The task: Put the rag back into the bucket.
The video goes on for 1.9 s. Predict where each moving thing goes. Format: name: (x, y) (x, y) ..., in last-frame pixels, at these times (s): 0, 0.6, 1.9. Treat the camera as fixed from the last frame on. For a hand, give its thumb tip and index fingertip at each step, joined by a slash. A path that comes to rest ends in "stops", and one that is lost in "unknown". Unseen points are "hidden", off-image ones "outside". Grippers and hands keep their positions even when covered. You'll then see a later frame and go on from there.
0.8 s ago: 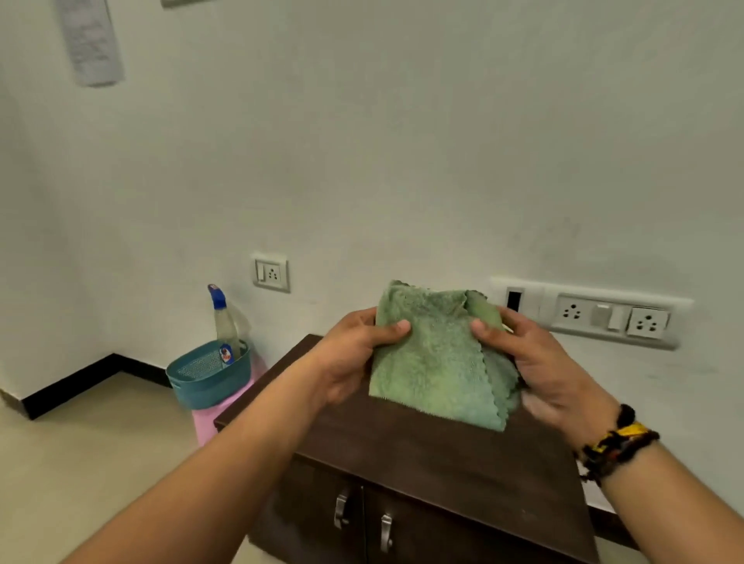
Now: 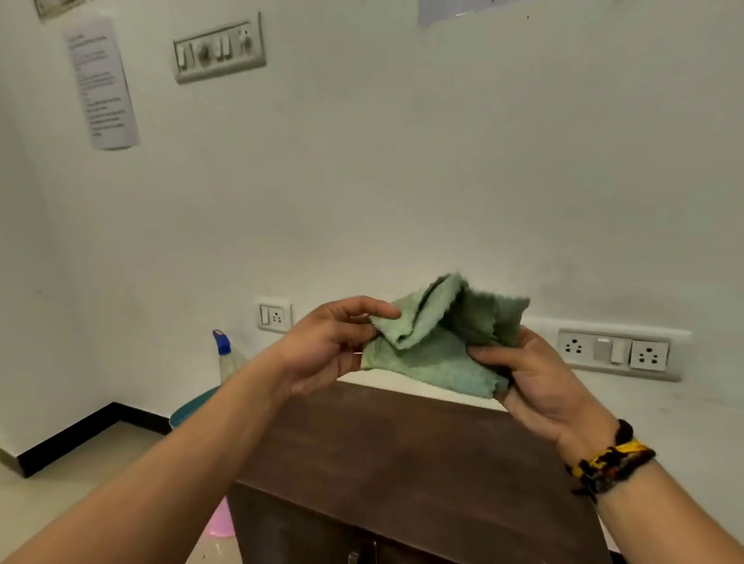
green cloth rag: (446, 337) (356, 382) (294, 416)
left hand: (372, 347)/(396, 326) (340, 354)/(349, 329) (283, 399)/(292, 395)
right hand: (463, 361)/(450, 331) (346, 392)/(344, 374) (307, 426)/(306, 417)

